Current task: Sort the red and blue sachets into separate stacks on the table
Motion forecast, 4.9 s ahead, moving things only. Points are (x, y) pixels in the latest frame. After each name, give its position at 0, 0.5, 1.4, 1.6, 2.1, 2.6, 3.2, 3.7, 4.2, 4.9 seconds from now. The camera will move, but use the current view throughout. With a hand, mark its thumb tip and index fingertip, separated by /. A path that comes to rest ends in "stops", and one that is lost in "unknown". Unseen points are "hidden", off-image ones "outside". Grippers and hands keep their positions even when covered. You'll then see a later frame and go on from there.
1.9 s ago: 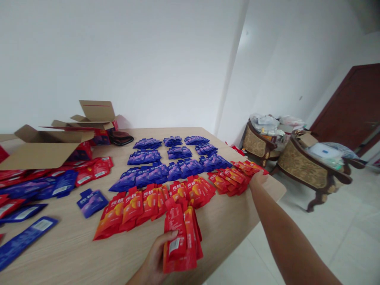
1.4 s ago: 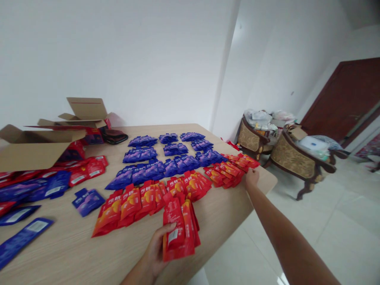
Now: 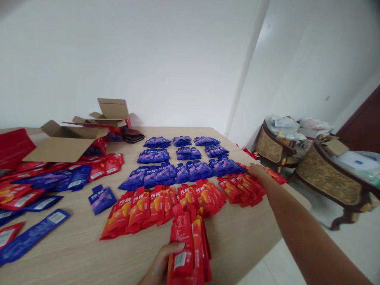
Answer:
bunch of red sachets: (189, 249) (189, 250) (191, 249) (196, 250) (220, 245) (221, 248) (218, 251) (227, 246) (226, 255) outside
small stack of red sachets: (267, 173) (269, 176) (272, 181) stops
left hand: (184, 245)/(192, 251) (187, 244)/(192, 245) (188, 247)/(195, 243) (196, 248)/(201, 241) (226, 242)/(222, 226) (220, 242)/(223, 240) (216, 244)/(223, 243) (228, 239)/(231, 235) (230, 251)/(222, 230) outside/(94, 258)
right hand: (248, 169)/(251, 168) (265, 166)/(263, 164) (252, 180)/(248, 173) (224, 227)/(216, 214) (231, 245)/(224, 225) (263, 203)/(273, 199) (249, 188)/(258, 186) (254, 216)/(246, 209) (232, 247)/(226, 226) outside/(136, 236)

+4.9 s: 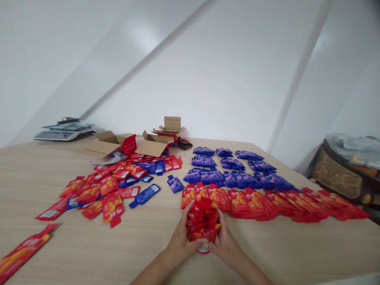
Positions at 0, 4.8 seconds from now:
bunch of red sachets: (203, 222) (167, 196)
left hand: (206, 242)/(195, 205) (162, 192)/(163, 183)
right hand: (204, 243)/(213, 203) (169, 195)/(170, 186)

